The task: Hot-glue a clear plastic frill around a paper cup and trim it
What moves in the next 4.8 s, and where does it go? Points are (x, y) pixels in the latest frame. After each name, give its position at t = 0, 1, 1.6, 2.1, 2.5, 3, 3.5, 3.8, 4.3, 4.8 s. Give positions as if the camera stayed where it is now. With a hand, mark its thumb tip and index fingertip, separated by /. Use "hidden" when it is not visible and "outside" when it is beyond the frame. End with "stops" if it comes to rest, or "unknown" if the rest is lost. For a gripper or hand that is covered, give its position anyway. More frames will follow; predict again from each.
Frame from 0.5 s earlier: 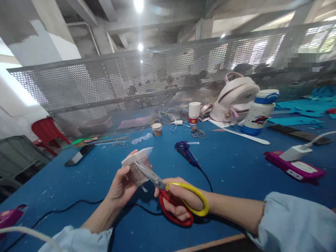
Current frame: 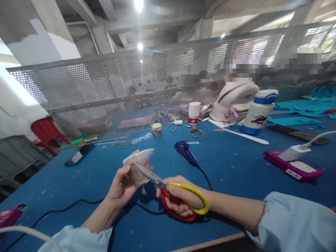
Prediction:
paper cup with clear plastic frill: (140, 169) (141, 170) (141, 171) (142, 172) (141, 172) (141, 172) (142, 173) (142, 174) (143, 166) (147, 165)
scissors with yellow and red handles: (171, 190) (172, 188) (173, 186) (173, 185) (173, 184) (174, 185) (174, 185) (175, 185) (176, 171) (169, 170)
left hand: (131, 165)/(138, 150) (133, 165)/(139, 151) (133, 165)/(139, 151) (134, 166)/(141, 151) (135, 165)/(141, 152) (135, 165)/(141, 151) (136, 166)/(141, 153) (135, 166)/(142, 153) (138, 163)/(137, 151) (147, 171)/(142, 156)
right hand: (167, 187)/(159, 196) (168, 182)/(161, 195) (168, 180)/(161, 194) (169, 181)/(162, 192) (169, 181)/(163, 192) (169, 181)/(162, 191) (170, 180)/(164, 193) (171, 183)/(167, 193) (164, 176)/(163, 169) (156, 169)/(161, 163)

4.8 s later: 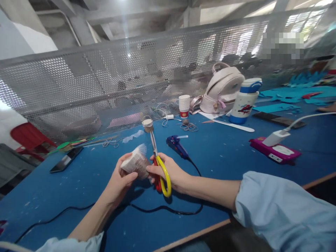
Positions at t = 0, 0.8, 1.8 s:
paper cup with clear plastic frill: (136, 163) (143, 162) (126, 163)
scissors with yellow and red handles: (159, 166) (164, 162) (163, 184)
left hand: (136, 170)/(132, 155) (134, 170)/(135, 163) (118, 165)/(117, 164)
right hand: (145, 167)/(152, 160) (154, 167)/(155, 157) (153, 195)/(151, 178)

